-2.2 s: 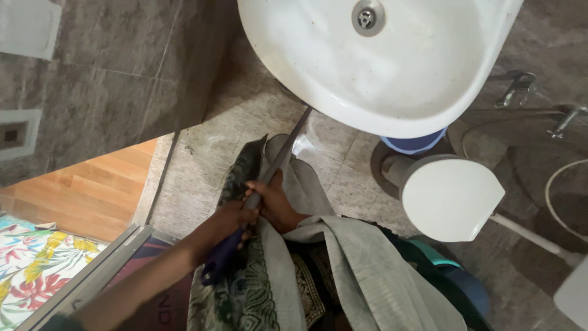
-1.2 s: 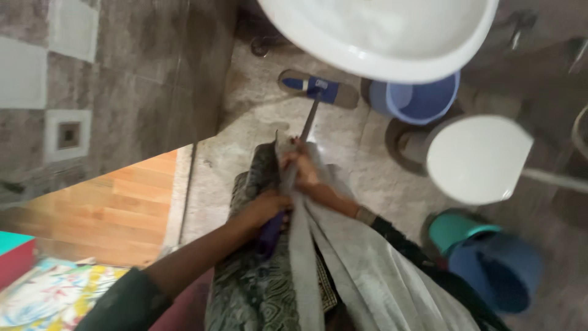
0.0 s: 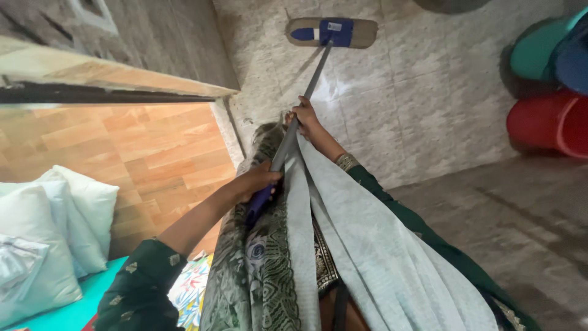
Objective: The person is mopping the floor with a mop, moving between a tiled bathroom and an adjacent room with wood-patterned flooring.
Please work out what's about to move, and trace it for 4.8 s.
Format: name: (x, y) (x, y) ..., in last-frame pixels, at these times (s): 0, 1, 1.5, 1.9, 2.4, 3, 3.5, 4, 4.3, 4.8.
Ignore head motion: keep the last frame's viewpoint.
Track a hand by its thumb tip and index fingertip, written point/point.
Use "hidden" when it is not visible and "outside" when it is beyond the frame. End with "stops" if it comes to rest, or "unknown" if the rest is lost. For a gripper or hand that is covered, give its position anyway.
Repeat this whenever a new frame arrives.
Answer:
flat mop with grey pole and blue head: (311, 90) (277, 137) (265, 160) (241, 198) (215, 231) (195, 274) (188, 309) outside outside outside
left hand: (281, 175)/(279, 172) (234, 203)/(228, 207) (246, 219)/(244, 222) (218, 255)/(215, 258) (177, 307)/(176, 315) outside outside outside outside outside
right hand: (290, 107)/(297, 92) (262, 147)/(271, 135) (249, 182)/(257, 171) (228, 222)/(235, 207) (204, 256)/(217, 239) (170, 309)/(197, 288) outside outside outside outside

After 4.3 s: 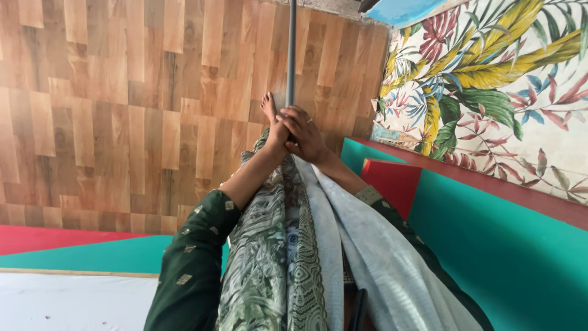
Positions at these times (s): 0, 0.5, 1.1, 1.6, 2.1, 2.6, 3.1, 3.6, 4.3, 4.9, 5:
flat mop with grey pole and blue head: (291, 48) (291, 40) (286, 9) (283, 15) outside (287, 2) outside (291, 5) outside outside outside
left hand: (280, 110)/(278, 97) (292, 99)/(299, 99) (299, 91)/(303, 92) (298, 93)/(304, 93) (295, 79)/(300, 81) (290, 85)/(298, 87) (306, 90)/(305, 82) (302, 83)/(307, 80) (306, 74)/(313, 72) (306, 47)/(314, 48) (326, 66)/(326, 60)
right hand: (284, 142)/(281, 114) (286, 113)/(285, 90) (288, 102)/(282, 80) (287, 111)/(280, 91) (291, 106)/(282, 80) (284, 103)/(276, 79) (298, 98)/(287, 84) (303, 91)/(293, 77) (311, 65)/(298, 60) (303, 52)/(293, 39) (318, 63)/(305, 44)

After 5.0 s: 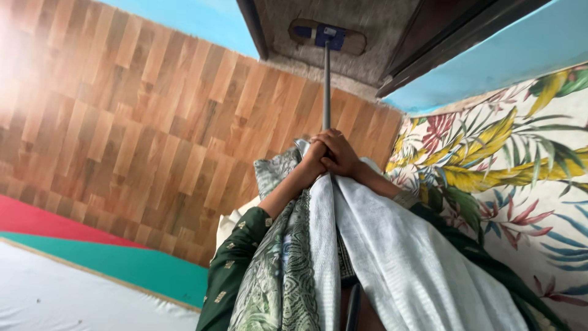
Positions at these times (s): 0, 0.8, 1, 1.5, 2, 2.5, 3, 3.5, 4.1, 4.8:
flat mop with grey pole and blue head: (327, 86) (326, 57) (335, 71) (336, 72) (333, 63) (336, 50) (338, 84) (338, 62) (342, 52) (328, 93)
left hand: (334, 151)/(335, 146) (323, 113)/(328, 117) (333, 127)/(339, 128) (337, 130)/(342, 130) (329, 117)/(336, 114) (329, 108)/(336, 109) (341, 140)/(348, 141) (336, 114)/(343, 115) (340, 109)/(340, 113) (341, 146)/(338, 147)
right hand: (322, 160)/(316, 139) (318, 136)/(314, 112) (331, 146)/(326, 125) (334, 151)/(329, 132) (331, 138)/(325, 120) (318, 124)/(316, 108) (332, 173)/(328, 144) (322, 139)/(321, 116) (337, 101)/(338, 102) (323, 113)/(326, 119)

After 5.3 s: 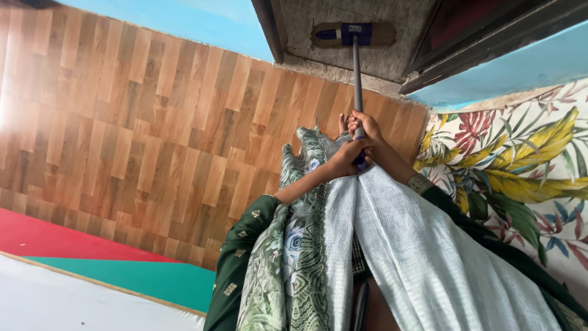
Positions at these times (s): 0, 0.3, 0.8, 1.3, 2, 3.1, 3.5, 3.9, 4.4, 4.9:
flat mop with grey pole and blue head: (357, 87) (364, 58) outside outside (335, 95) outside outside (355, 55) outside outside
left hand: (373, 142)/(369, 144) (373, 112)/(369, 119) (382, 42)/(376, 51) (386, 24)/(384, 37) (317, 153)/(316, 158) outside (363, 39)/(362, 40) (362, 104)/(359, 108) (373, 59)/(370, 60) outside
right hand: (353, 109)/(354, 115) (355, 82)/(355, 86) (367, 13)/(366, 20) outside (313, 123)/(315, 114) outside (353, 10)/outside (344, 79)/(354, 67) (355, 34)/(365, 19) outside

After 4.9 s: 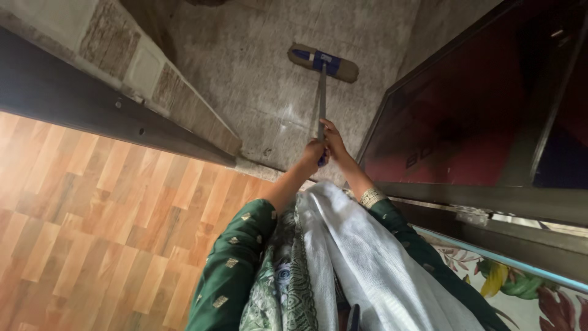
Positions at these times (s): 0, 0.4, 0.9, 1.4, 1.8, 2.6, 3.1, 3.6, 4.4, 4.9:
flat mop with grey pole and blue head: (322, 106) (312, 117) (283, 207) (297, 190) (322, 109) (315, 161) (299, 247) (299, 297) (290, 307) (313, 217)
left hand: (326, 141)/(325, 145) (314, 149)/(312, 151) (284, 262)/(291, 254) (306, 260)/(307, 250) (324, 165)/(323, 161) (321, 237)/(311, 225) outside/(287, 323) outside outside (305, 303)/(306, 295)
right hand: (321, 126)/(319, 115) (301, 149)/(302, 142) (277, 228)/(280, 225) (295, 242)/(293, 226) (312, 138)/(311, 141) (302, 192)/(308, 188) (280, 277)/(288, 272) (287, 318)/(293, 314) outside/(281, 330) (291, 265)/(300, 250)

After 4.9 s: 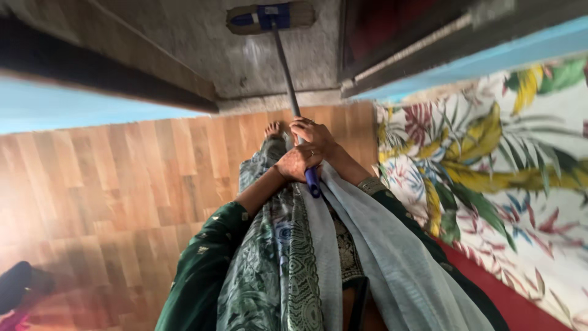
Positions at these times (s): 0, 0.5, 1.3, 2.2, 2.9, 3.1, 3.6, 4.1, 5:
flat mop with grey pole and blue head: (290, 88) (284, 33) (302, 139) (284, 53) (299, 112) (309, 151) (303, 173) (295, 113) (308, 99)
left hand: (319, 170)/(317, 162) (310, 108)/(315, 92) (332, 201)/(331, 192) (305, 130)/(305, 123) (330, 187)/(323, 173) (341, 226)/(332, 214) (332, 250)/(328, 242) (317, 189)/(314, 183) (338, 169)/(341, 159)
right hand: (292, 149)/(295, 133) (291, 76)/(290, 73) (308, 170)/(309, 167) (288, 100)/(288, 96) (302, 147)/(305, 144) (306, 182)/(311, 177) (304, 208)/(304, 204) (296, 155)/(297, 152) (313, 138)/(317, 131)

